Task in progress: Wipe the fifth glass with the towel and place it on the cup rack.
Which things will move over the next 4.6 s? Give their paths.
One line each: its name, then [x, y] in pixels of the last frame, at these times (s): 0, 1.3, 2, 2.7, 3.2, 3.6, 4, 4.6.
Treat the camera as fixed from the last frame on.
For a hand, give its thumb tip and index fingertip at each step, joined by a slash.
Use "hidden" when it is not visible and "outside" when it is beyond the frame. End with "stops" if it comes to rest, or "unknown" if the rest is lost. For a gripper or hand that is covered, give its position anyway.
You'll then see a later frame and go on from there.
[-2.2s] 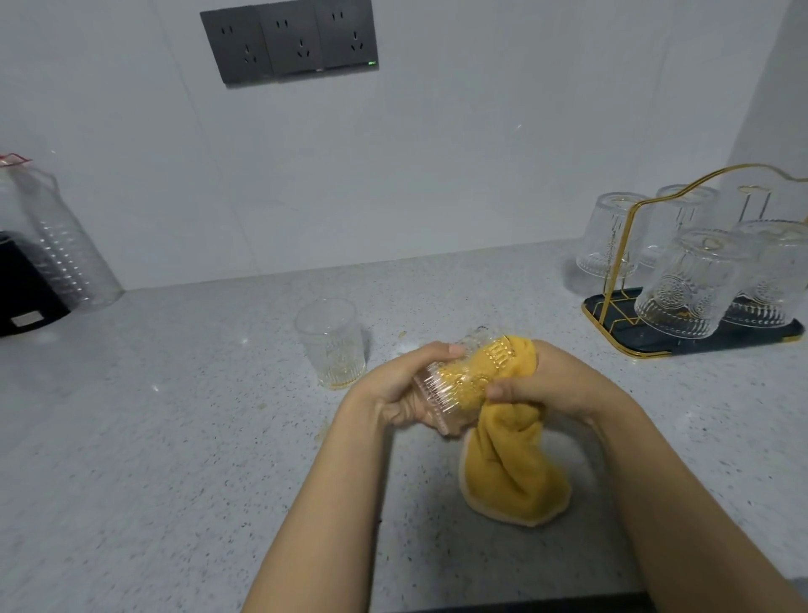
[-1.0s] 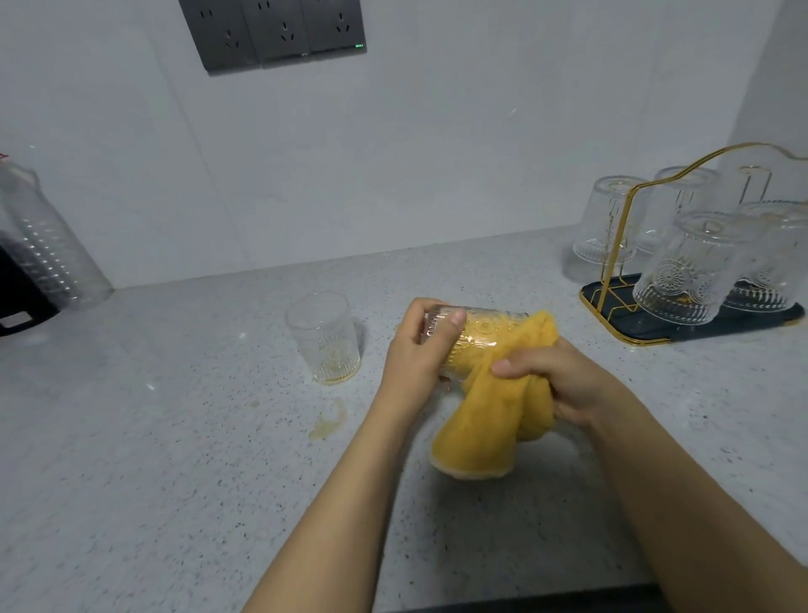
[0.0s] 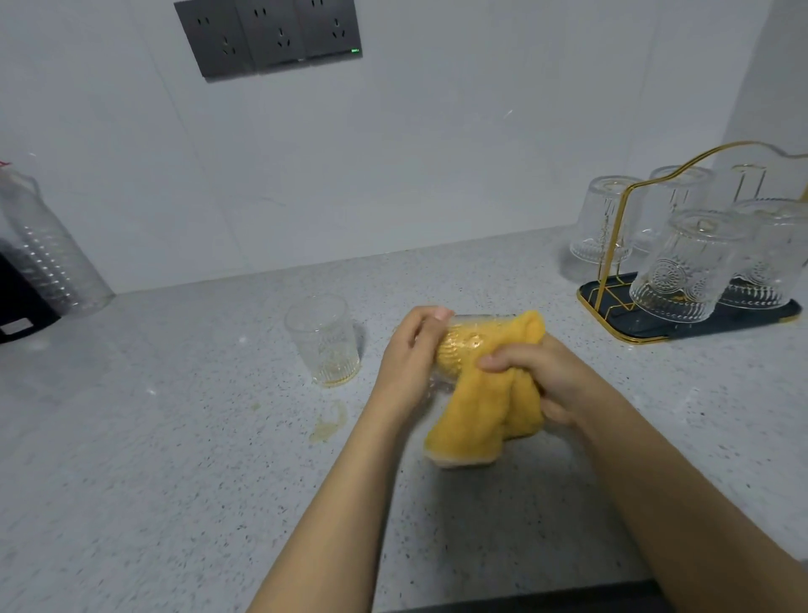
yellow towel: [486, 392] [485, 402] [472, 415] [498, 391] [497, 382] [499, 370] [478, 389] [495, 395]
clear patterned drinking glass: [475, 348] [475, 349] [475, 352] [482, 344] [476, 350] [464, 351] [431, 323] [459, 329]
left hand: [448, 303]/[459, 321] [449, 313]/[456, 326] [460, 309]/[455, 342] [475, 321]/[474, 331] [465, 319]/[488, 347] [484, 324]/[504, 338] [437, 298]/[470, 303] [460, 309]/[503, 318]
right hand: [471, 374]/[464, 350] [468, 384]/[464, 359] [460, 394]/[454, 362] [480, 369]/[479, 340] [494, 343]/[496, 342] [512, 291]/[505, 305] [484, 317]/[452, 328] [520, 292]/[470, 307]

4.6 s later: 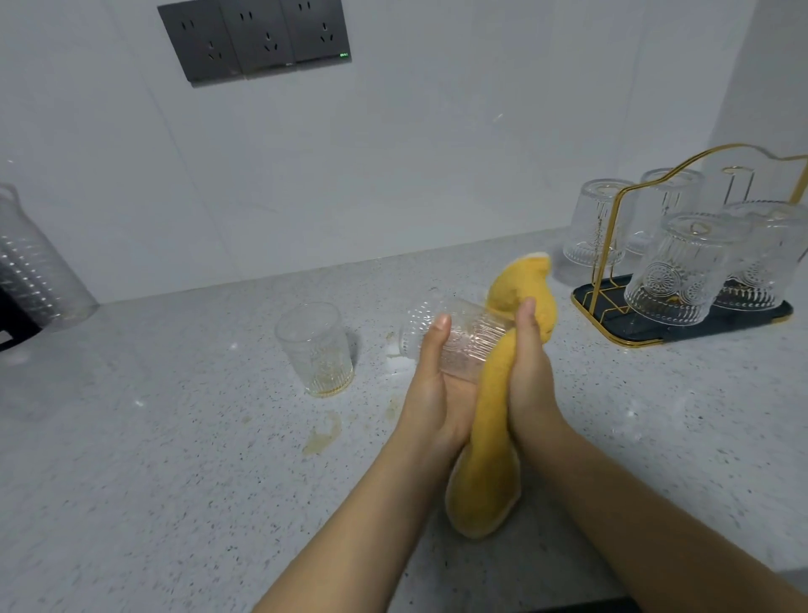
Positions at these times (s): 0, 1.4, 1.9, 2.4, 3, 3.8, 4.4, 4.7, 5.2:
yellow towel: [492, 404] [530, 409] [531, 406] [530, 406] [534, 404] [540, 406] [609, 401] [777, 385] outside
clear patterned drinking glass: [454, 336] [505, 352] [501, 346] [505, 348] [508, 349] [509, 349] [563, 317] [681, 253] outside
left hand: [455, 317]/[499, 324] [517, 352]/[490, 338] [504, 343]/[489, 343] [495, 337]/[501, 355] [488, 334]/[511, 352] [482, 331]/[509, 344] [537, 293]/[546, 307] [653, 211]/[659, 226] outside
right hand: [516, 299]/[466, 314] [578, 282]/[555, 326] [580, 280]/[557, 323] [573, 280]/[557, 329] [576, 276]/[558, 321] [581, 275]/[561, 320] [676, 281]/[651, 336] outside outside

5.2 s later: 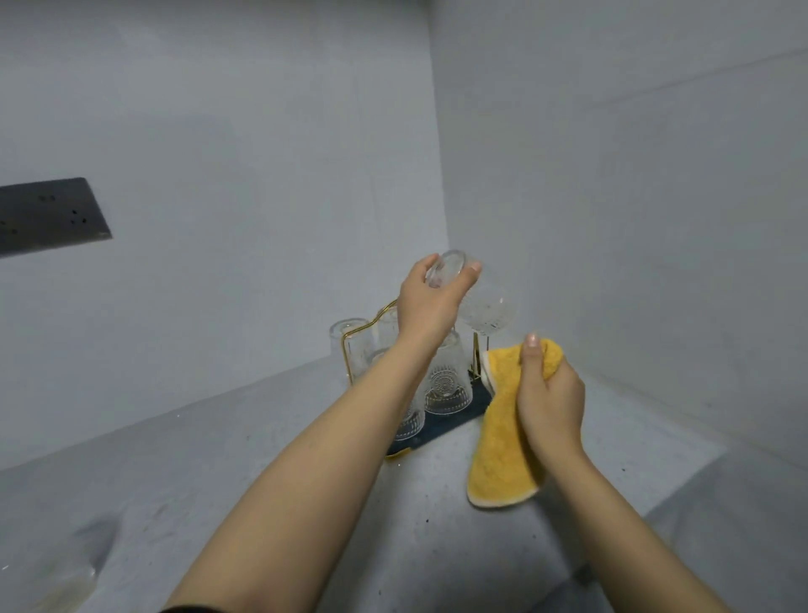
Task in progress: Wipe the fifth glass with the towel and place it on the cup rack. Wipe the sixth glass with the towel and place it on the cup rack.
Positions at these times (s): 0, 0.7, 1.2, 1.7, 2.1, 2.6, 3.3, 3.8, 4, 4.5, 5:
yellow towel: [506, 427] [520, 432] [509, 437] [352, 509] [185, 602] outside [154, 607] outside outside outside outside
clear patterned drinking glass: [470, 291] [488, 346] [486, 347] [476, 353] [476, 353] hidden hidden hidden hidden hidden hidden
clear patterned drinking glass: [48, 575] [48, 575] [48, 575] [48, 575] [48, 575] [48, 575] [83, 541] [129, 548] [112, 550] [117, 546] [141, 525]
left hand: [476, 262]/[438, 254] [514, 319]/[478, 306] [508, 303]/[474, 293] [334, 357]/[333, 357] [162, 469]/[172, 461] [78, 527]/[28, 499] [81, 524]/[3, 529] [94, 516]/[131, 518] [71, 515]/[118, 514] [36, 520]/[111, 505] [32, 511]/[103, 502]
right hand: [536, 334]/[531, 381] [548, 347]/[542, 389] [533, 351]/[530, 395] [372, 387]/[365, 442] [210, 463]/[210, 526] [150, 493]/[152, 500] [158, 487]/[173, 477] [108, 506]/[126, 480] [37, 579]/[71, 504] [44, 581]/[69, 509] [75, 544]/[117, 483]

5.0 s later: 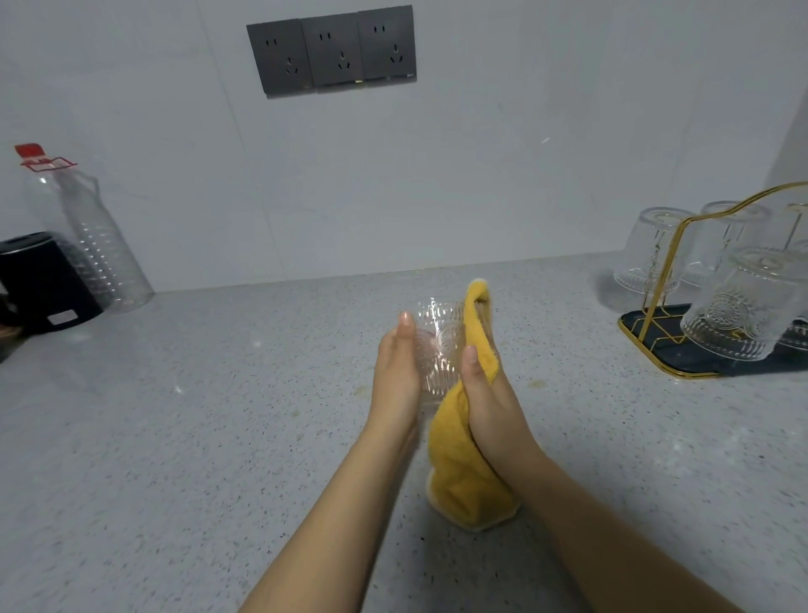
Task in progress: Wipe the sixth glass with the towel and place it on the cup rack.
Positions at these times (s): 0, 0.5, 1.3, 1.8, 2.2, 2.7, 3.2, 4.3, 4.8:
yellow towel: [460, 423] [453, 424] [472, 419] [472, 424] [455, 419] [456, 420] [488, 446] [482, 449] [478, 456]
clear patterned drinking glass: [436, 350] [425, 347] [451, 351] [451, 355] [434, 349] [435, 345] [440, 392] [467, 383] [474, 394]
left hand: [409, 304]/[425, 319] [437, 313]/[429, 319] [476, 333]/[455, 330] [476, 334]/[454, 325] [439, 312]/[443, 327] [457, 320]/[434, 323] [462, 370]/[471, 374] [454, 335]/[456, 349] [464, 340]/[462, 368]
right hand: [461, 339]/[466, 304] [457, 343]/[456, 309] [494, 322]/[467, 313] [496, 322]/[472, 315] [460, 342]/[464, 295] [467, 336]/[471, 294] [456, 357]/[476, 385] [457, 432]/[440, 393] [460, 437]/[447, 420]

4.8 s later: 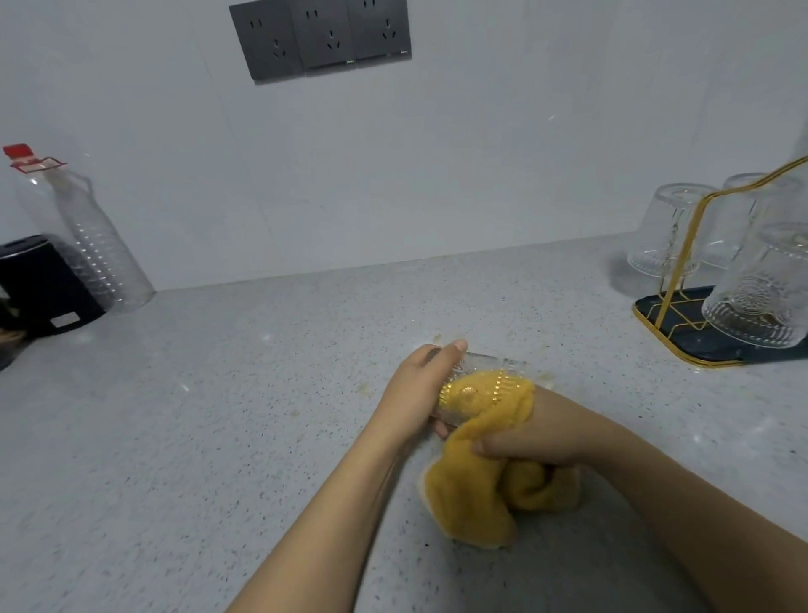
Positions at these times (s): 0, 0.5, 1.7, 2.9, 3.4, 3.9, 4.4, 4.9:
yellow towel: [482, 460] [484, 461] [502, 448] [529, 429] [529, 426] [517, 439] [506, 397] [484, 429]
clear patterned drinking glass: [480, 389] [482, 388] [486, 375] [494, 371] [495, 372] [493, 380] [464, 361] [450, 348]
left hand: [466, 336]/[465, 364] [470, 338]/[471, 359] [471, 333]/[474, 350] [489, 350]/[478, 333] [501, 353]/[486, 340] [478, 347]/[503, 370] [481, 336]/[503, 341] [474, 338]/[513, 356]
right hand: [463, 439]/[448, 423] [468, 441]/[456, 419] [481, 420]/[477, 396] [521, 400]/[493, 381] [513, 395]/[482, 372] [504, 422]/[504, 396] [527, 321]/[505, 302] [490, 328]/[498, 286]

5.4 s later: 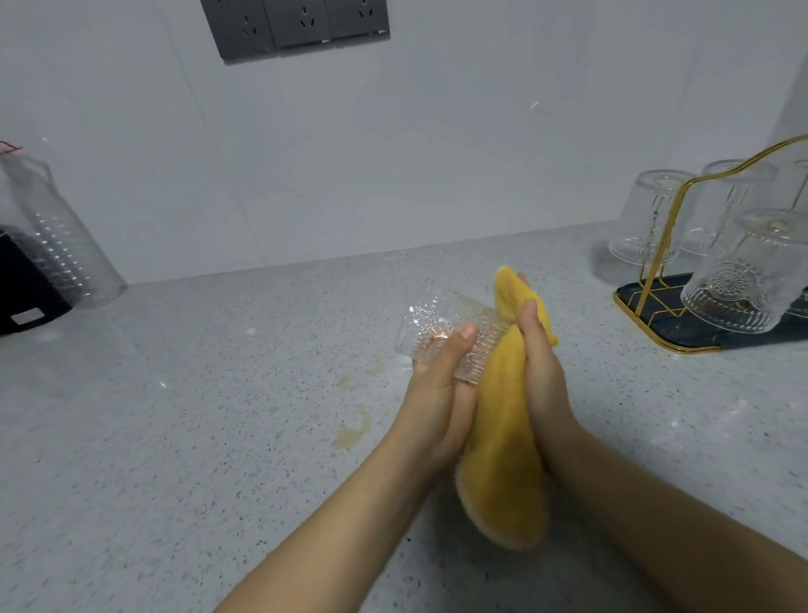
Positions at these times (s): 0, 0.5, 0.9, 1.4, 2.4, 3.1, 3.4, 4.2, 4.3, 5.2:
yellow towel: [504, 415] [528, 404] [537, 428] [535, 407] [534, 401] [532, 403] [540, 401] [576, 279] [614, 225] outside
clear patterned drinking glass: [451, 336] [466, 354] [479, 378] [497, 345] [500, 346] [501, 348] [501, 343] [516, 233] [541, 194] outside
left hand: [490, 325]/[497, 333] [503, 374]/[475, 322] [494, 352]/[502, 370] [491, 333]/[500, 341] [477, 326]/[501, 343] [490, 337]/[506, 346] [516, 359]/[483, 340] [485, 208]/[506, 228] [506, 161]/[527, 188] outside
right hand: [511, 295]/[482, 285] [551, 283]/[496, 313] [538, 293]/[516, 341] [563, 276]/[559, 332] [561, 275]/[554, 328] [565, 277]/[558, 331] [577, 272]/[569, 325] [602, 186]/[588, 238] [642, 133]/[636, 188] outside

